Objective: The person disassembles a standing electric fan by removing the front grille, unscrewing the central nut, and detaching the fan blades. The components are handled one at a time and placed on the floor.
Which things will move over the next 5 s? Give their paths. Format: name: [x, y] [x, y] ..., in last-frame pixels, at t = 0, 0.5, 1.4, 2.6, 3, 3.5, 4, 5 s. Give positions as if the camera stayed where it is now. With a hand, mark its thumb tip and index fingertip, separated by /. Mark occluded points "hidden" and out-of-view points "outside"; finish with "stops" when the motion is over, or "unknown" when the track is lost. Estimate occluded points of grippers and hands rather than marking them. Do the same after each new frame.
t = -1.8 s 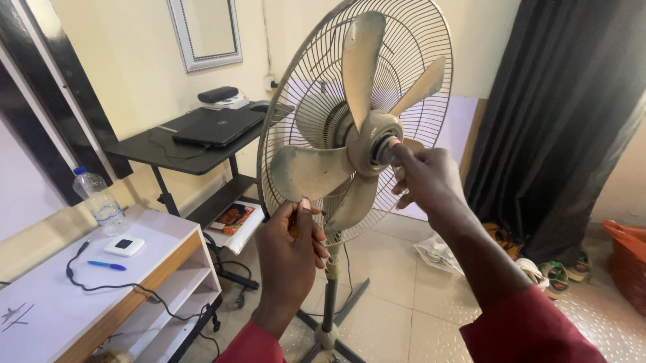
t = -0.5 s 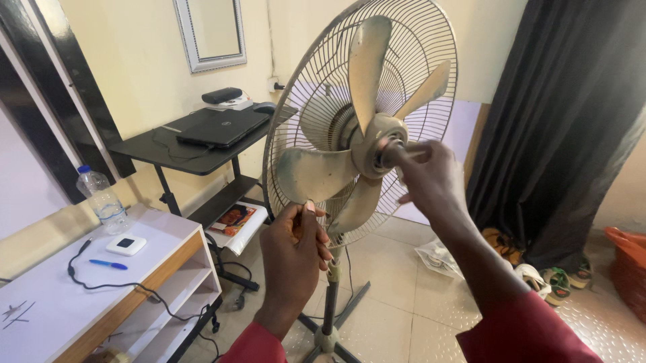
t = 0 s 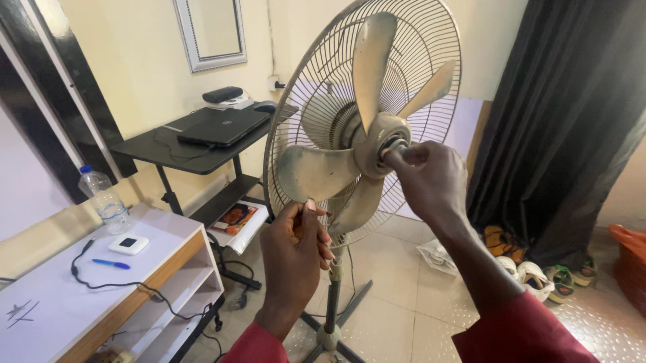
small dark blade nut: [395, 152] [396, 151] [412, 165] hidden hidden hidden hidden hidden
beige five-blade fan rotor: [378, 145] [380, 144] [377, 144] hidden hidden hidden hidden [366, 150]
right hand: [390, 156]/[404, 159] [389, 158]/[412, 148] [423, 148]/[408, 166] unknown

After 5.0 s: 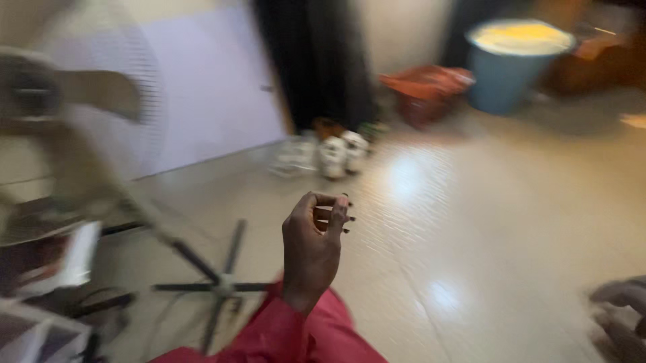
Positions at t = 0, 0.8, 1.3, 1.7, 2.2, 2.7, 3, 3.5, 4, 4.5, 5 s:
beige five-blade fan rotor: [25, 93] [25, 93] [19, 61] [20, 66] [56, 55] [146, 33] [223, 57] [410, 30] outside outside outside
standing fan with rear wire grille: [20, 91] [20, 91] outside outside outside outside outside stops
left hand: [343, 199]/[341, 205] outside outside outside outside outside outside [38, 167]/outside [537, 342]/[542, 311] outside outside
right hand: [582, 312]/[579, 269] outside/[39, 23] outside/[63, 34] outside/[46, 32] [37, 94]/[78, 16] [159, 58]/[174, 24] [255, 91]/[249, 75] [406, 90]/[423, 34] outside outside outside

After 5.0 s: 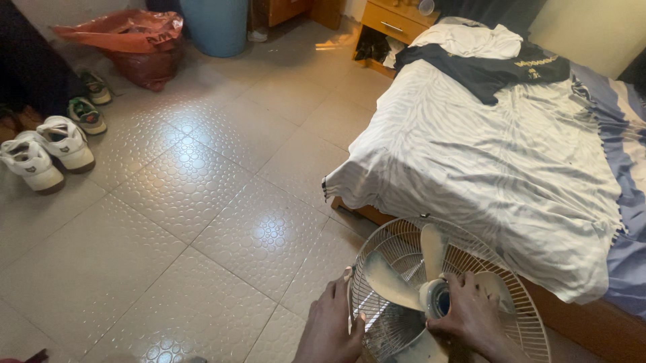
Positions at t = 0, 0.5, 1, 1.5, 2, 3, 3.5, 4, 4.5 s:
left hand: [362, 319]/[344, 269] [218, 288]/[183, 242] unknown
right hand: [429, 327]/[447, 276] [364, 285]/[375, 240] outside unknown

